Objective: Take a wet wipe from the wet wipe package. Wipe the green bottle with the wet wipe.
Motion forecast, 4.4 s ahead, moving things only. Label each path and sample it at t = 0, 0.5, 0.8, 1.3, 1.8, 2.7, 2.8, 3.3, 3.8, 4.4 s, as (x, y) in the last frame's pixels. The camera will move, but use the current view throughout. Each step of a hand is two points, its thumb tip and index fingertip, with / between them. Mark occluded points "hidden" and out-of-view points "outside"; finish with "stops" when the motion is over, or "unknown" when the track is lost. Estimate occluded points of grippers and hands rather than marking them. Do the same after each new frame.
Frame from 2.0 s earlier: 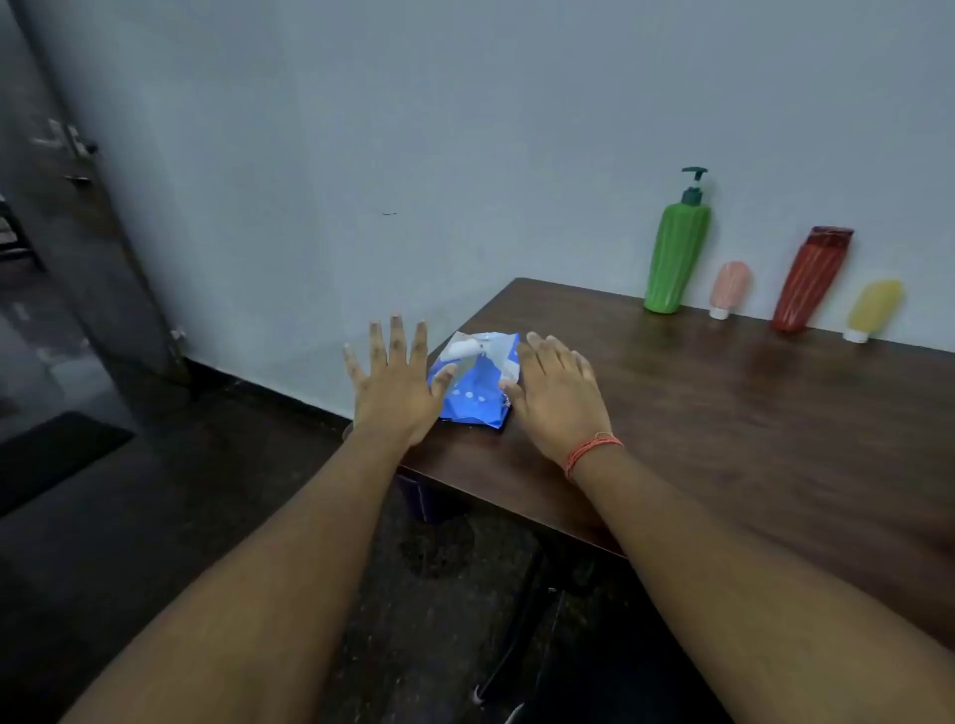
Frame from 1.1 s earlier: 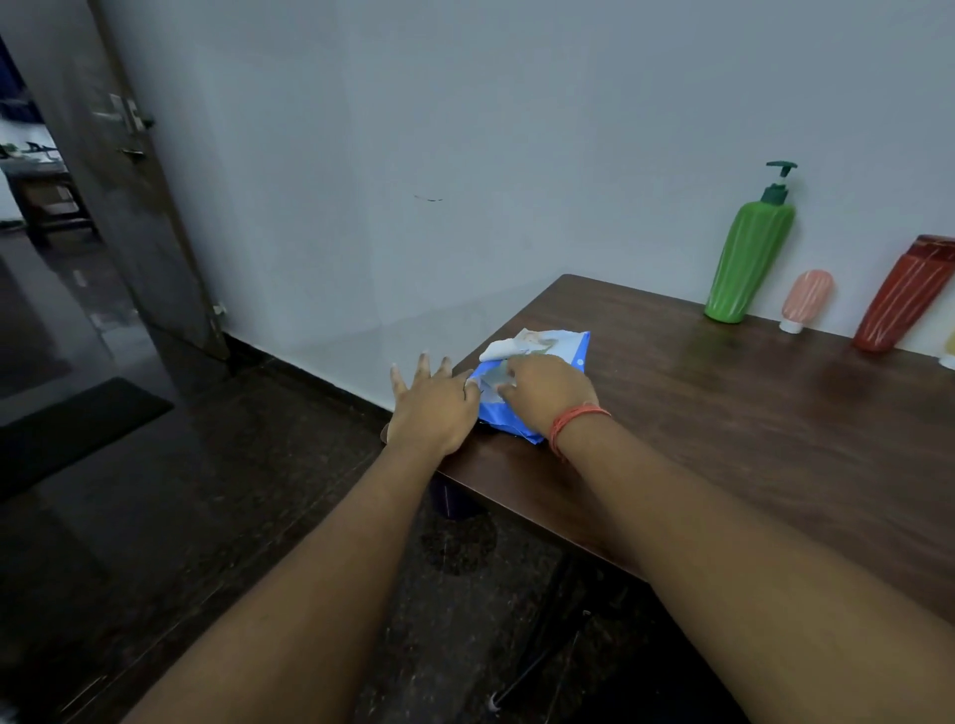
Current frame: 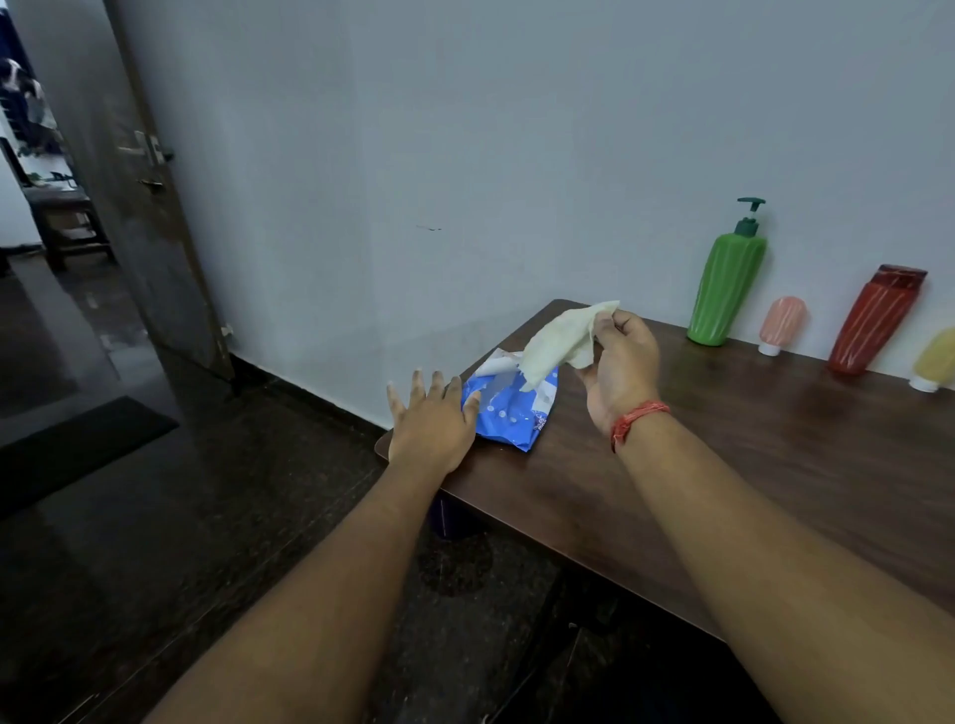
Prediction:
white wet wipe: (564, 339) (674, 388) (795, 421) (903, 465) (856, 432) (860, 431) (861, 430) (859, 430) (859, 459) (884, 428)
left hand: (471, 394)/(452, 374) (581, 424)/(553, 371) (756, 454)/(719, 390) (893, 445)/(894, 455) (816, 408)/(826, 412) (823, 403)/(822, 388) (821, 402)/(822, 388) (811, 392)/(819, 392) (838, 413)/(848, 418) (743, 348)/(700, 321)
right hand: (597, 320)/(590, 317) (710, 362)/(707, 360) (831, 392)/(823, 392) (921, 422)/(911, 426) (923, 414)/(901, 403) (892, 429)/(902, 406) (894, 427)/(901, 408) (906, 423)/(906, 426) (864, 442)/(852, 444) (901, 425)/(892, 407)

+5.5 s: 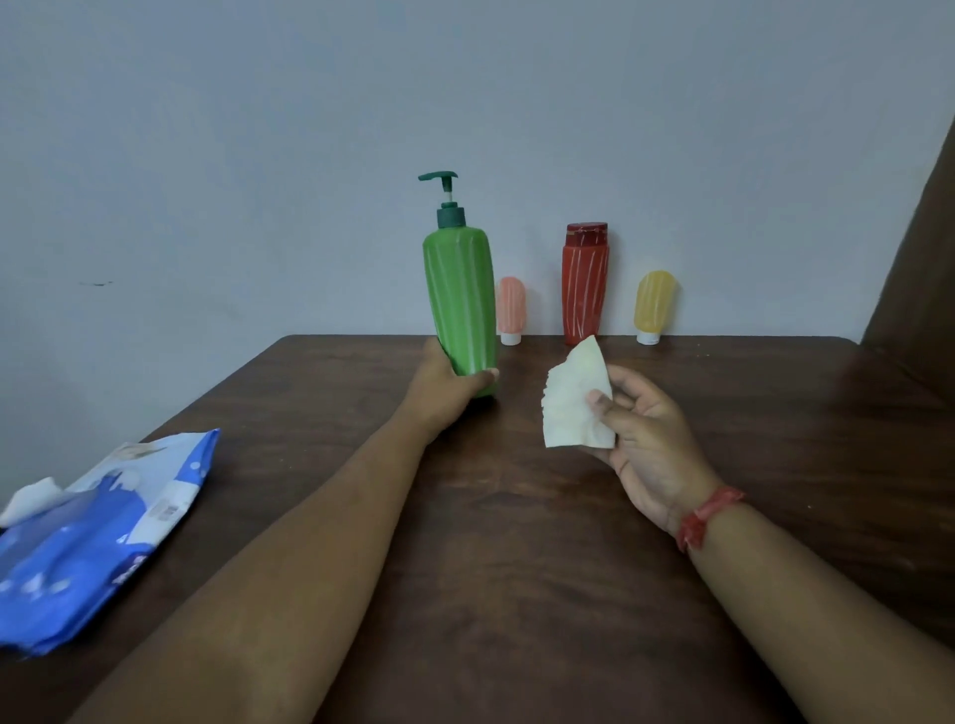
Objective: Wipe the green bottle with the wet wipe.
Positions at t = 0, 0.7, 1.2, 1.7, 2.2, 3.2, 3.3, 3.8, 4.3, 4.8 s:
white wet wipe: (576, 399) (579, 388) (601, 361) (610, 346) (673, 324) (648, 325) (652, 326) (590, 350) (638, 329) (597, 359)
green pump bottle: (461, 299) (530, 353) (562, 369) (576, 368) (603, 381) (617, 399) (615, 399) (597, 384) (607, 398) (608, 397)
left hand: (497, 369)/(457, 342) (541, 440)/(501, 389) (562, 462)/(527, 400) (565, 469)/(537, 402) (573, 481)/(550, 409) (573, 483)/(560, 415) (576, 485)/(561, 412) (572, 479)/(555, 406) stops
right hand: (589, 394)/(582, 366) (599, 420)/(575, 359) (601, 383)/(602, 347) (622, 374)/(617, 333) (679, 361)/(688, 297) (678, 378)/(646, 324) (682, 377)/(647, 325) (646, 394)/(600, 353) (688, 381)/(649, 323) (660, 405)/(598, 354)

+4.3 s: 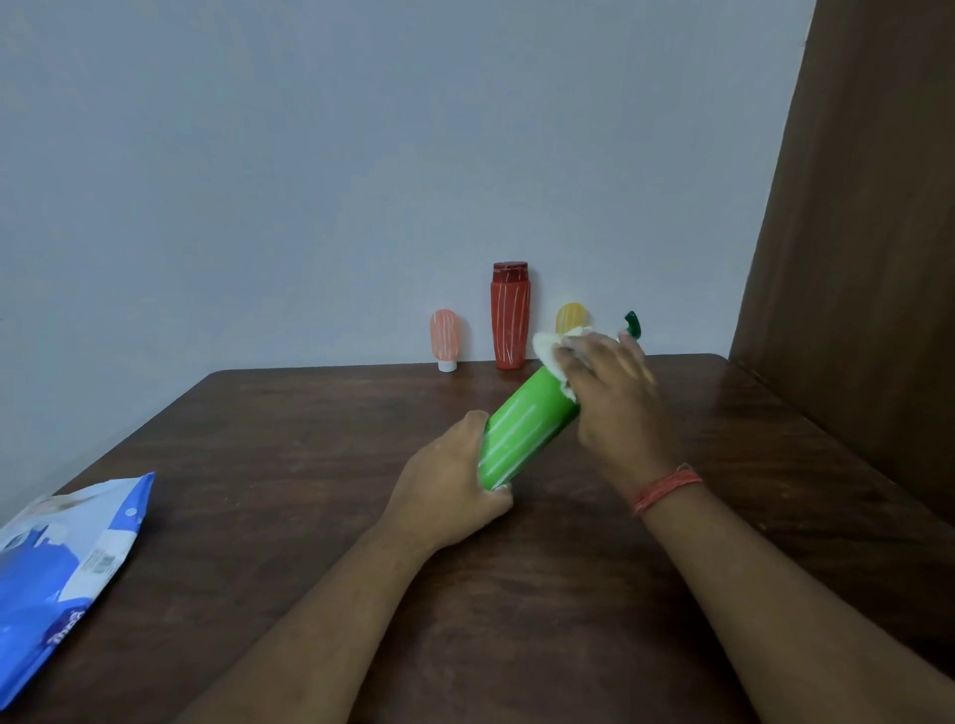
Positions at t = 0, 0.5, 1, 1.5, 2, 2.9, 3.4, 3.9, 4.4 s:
white wet wipe: (557, 355) (526, 382) (520, 372) (556, 368) (564, 394) (573, 395) (576, 390) (563, 397) (560, 393)
green pump bottle: (536, 413) (535, 413) (527, 403) (523, 399) (522, 394) (527, 403) (522, 402) stops
right hand: (598, 396)/(565, 350) (577, 417)/(527, 378) (563, 398)/(533, 371) (566, 403)/(559, 374) (570, 391)/(571, 388) (570, 381)/(572, 378) (576, 376)/(574, 371) (564, 379)/(565, 373) (554, 393)/(555, 358)

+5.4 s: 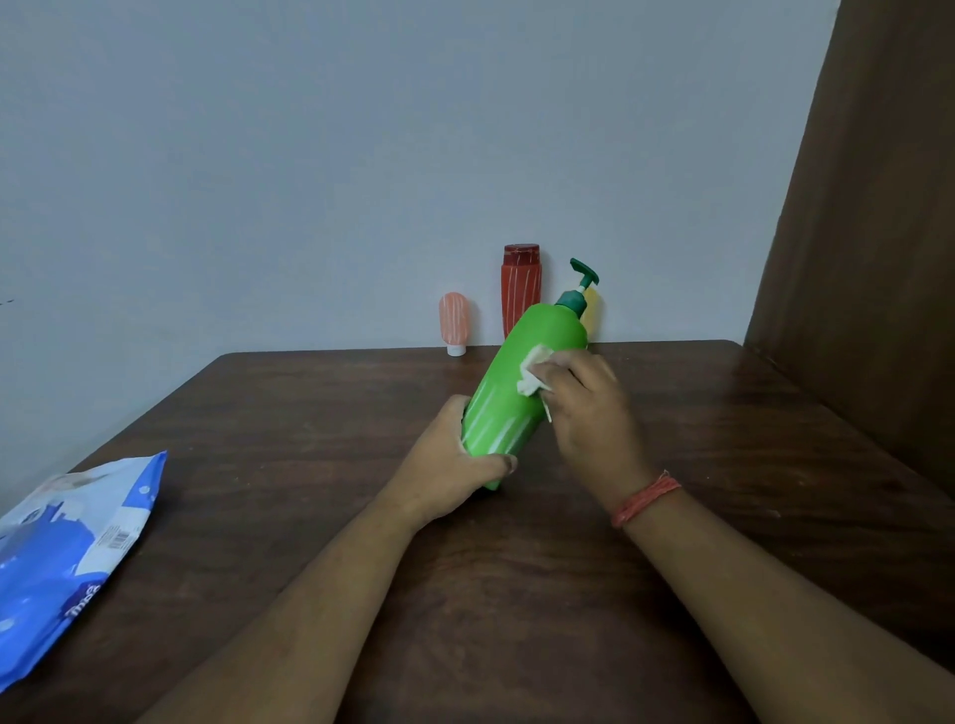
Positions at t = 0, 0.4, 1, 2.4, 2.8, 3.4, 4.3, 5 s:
white wet wipe: (534, 373) (544, 376) (548, 384) (521, 404) (498, 430) (559, 376) (630, 344) (642, 363)
green pump bottle: (521, 381) (514, 375) (515, 376) (497, 373) (480, 370) (522, 384) (574, 408) (562, 404)
left hand: (517, 459)/(491, 411) (511, 452)/(490, 410) (511, 454)/(491, 412) (493, 434)/(490, 412) (469, 424)/(477, 411) (506, 458)/(503, 422) (529, 484)/(529, 427) (523, 480)/(522, 424)
right hand: (552, 392)/(535, 370) (556, 395)/(546, 369) (559, 390)/(552, 380) (523, 408)/(521, 400) (499, 432)/(498, 427) (562, 379)/(557, 375) (651, 358)/(627, 337) (638, 369)/(635, 348)

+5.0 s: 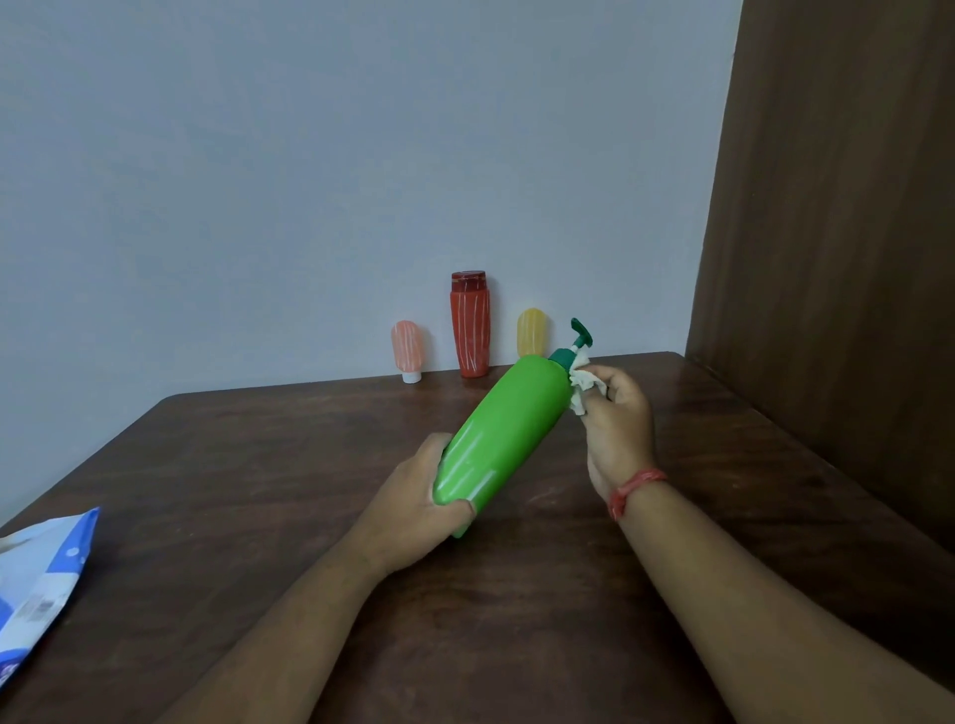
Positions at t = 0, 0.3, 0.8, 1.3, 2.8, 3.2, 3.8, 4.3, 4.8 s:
white wet wipe: (583, 382) (575, 343) (594, 373) (456, 414) (468, 405) (456, 416) (445, 440) (464, 426) (457, 438)
green pump bottle: (507, 428) (522, 427) (513, 425) (489, 413) (465, 400) (463, 398) (448, 398) (449, 398) (422, 400)
left hand: (472, 506)/(471, 450) (482, 514)/(489, 459) (480, 509)/(480, 459) (474, 493)/(464, 438) (465, 463)/(450, 436) (456, 464)/(454, 434) (441, 460)/(439, 433) (442, 456)/(441, 433) (383, 418)/(441, 419)
right hand: (581, 387)/(575, 369) (592, 360)/(571, 337) (577, 361)/(583, 356) (485, 429)/(465, 413) (487, 417)/(476, 403) (472, 429)/(458, 417) (460, 447)/(456, 440) (471, 433)/(468, 430) (469, 442)/(461, 437)

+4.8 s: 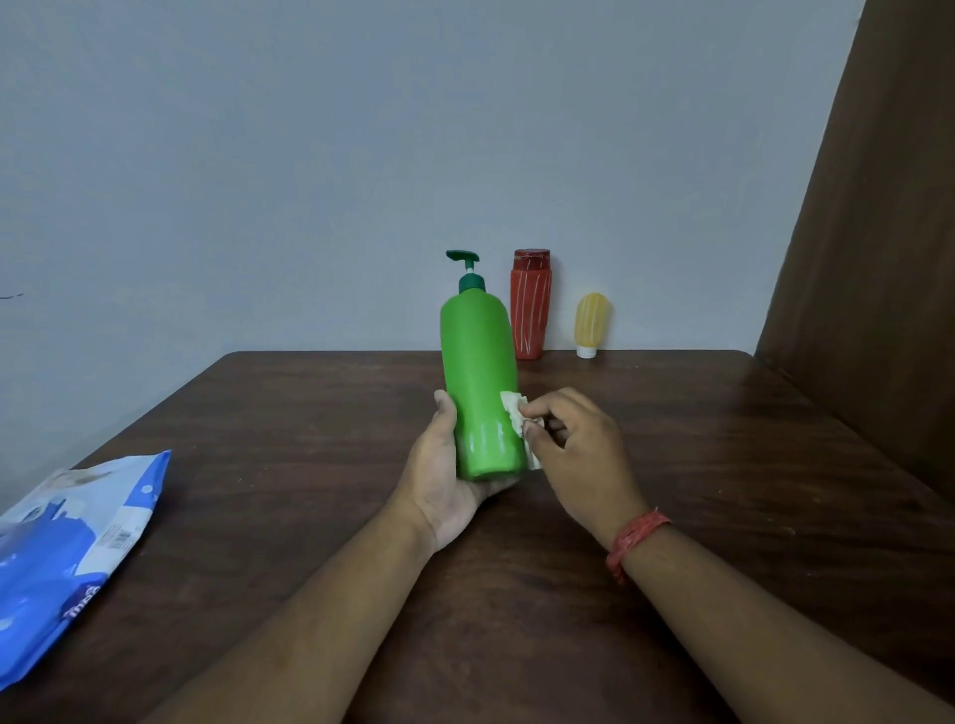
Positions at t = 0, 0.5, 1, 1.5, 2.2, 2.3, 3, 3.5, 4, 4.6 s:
white wet wipe: (518, 418) (484, 425) (497, 405) (467, 454) (459, 464) (464, 453) (480, 421) (470, 446) (492, 425) (562, 371)
green pump bottle: (482, 376) (483, 383) (496, 395) (476, 393) (468, 394) (467, 391) (462, 388) (437, 384) (459, 391) (525, 436)
left hand: (443, 391)/(499, 398) (465, 395)/(479, 394) (487, 417)/(476, 419) (470, 405)/(477, 406) (461, 400)/(474, 407) (450, 399)/(480, 409) (420, 381)/(492, 392) (384, 385)/(476, 389) (412, 382)/(494, 397) (490, 406)/(559, 455)
right hand: (530, 423)/(522, 417) (497, 440)/(482, 425) (516, 420)/(498, 398) (492, 459)/(469, 451) (480, 464)/(456, 461) (488, 455)/(466, 448) (497, 429)/(483, 421) (495, 451)/(480, 442) (505, 432)/(495, 425) (580, 388)/(570, 370)

